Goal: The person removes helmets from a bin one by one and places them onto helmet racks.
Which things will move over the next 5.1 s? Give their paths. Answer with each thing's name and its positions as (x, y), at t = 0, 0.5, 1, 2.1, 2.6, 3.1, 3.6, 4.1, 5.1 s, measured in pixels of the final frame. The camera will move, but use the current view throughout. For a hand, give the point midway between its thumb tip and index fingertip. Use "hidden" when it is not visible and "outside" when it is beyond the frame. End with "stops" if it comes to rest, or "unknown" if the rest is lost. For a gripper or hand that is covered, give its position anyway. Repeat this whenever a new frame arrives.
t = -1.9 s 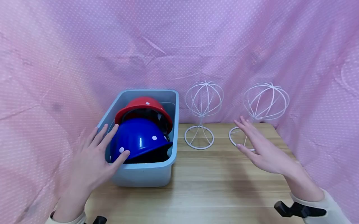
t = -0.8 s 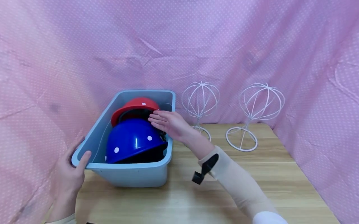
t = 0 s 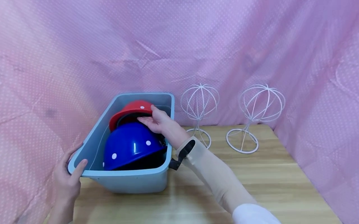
red hard hat: (134, 113) (134, 113) (135, 112) (138, 105) (137, 101) (143, 92) (148, 87) (154, 83) (173, 76)
right hand: (146, 109) (146, 111) (144, 110) (148, 107) (153, 105) (159, 99) (165, 95) (173, 92) (193, 86)

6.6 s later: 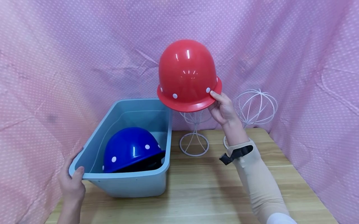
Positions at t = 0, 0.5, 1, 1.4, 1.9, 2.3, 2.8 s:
red hard hat: (188, 75) (196, 73) (202, 72) (207, 70) (216, 69) (223, 68) hidden
right hand: (208, 87) (216, 85) (223, 84) (229, 83) (239, 84) (246, 81) unknown

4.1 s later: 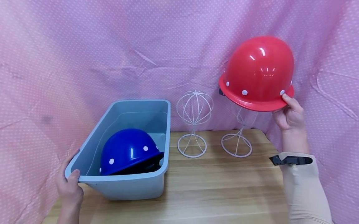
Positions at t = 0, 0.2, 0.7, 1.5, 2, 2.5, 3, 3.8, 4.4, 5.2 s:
red hard hat: (259, 73) (260, 75) (260, 79) (262, 82) (260, 87) (261, 92) (260, 96) (257, 101) (257, 103) hidden
right hand: (284, 90) (285, 92) (285, 94) (288, 96) (286, 100) (286, 105) (285, 108) (280, 114) (279, 117) unknown

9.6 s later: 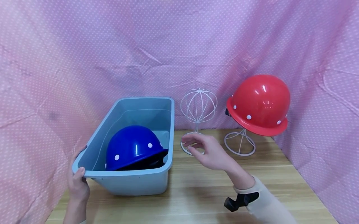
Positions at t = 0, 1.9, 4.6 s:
blue hard hat: (136, 148) (132, 148) (132, 139)
right hand: (183, 146) (148, 153) (150, 130)

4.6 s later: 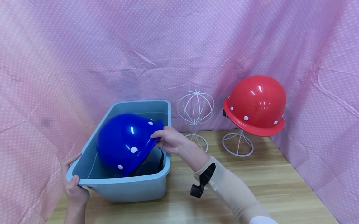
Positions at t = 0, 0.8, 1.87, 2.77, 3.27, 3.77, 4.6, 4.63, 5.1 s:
blue hard hat: (128, 144) (122, 125) (134, 107) (158, 88) (173, 80) (183, 77) (202, 73) (202, 73) (201, 79)
right hand: (146, 133) (147, 128) (160, 114) (179, 102) (189, 99) (198, 97) (214, 92) (214, 92) (212, 97)

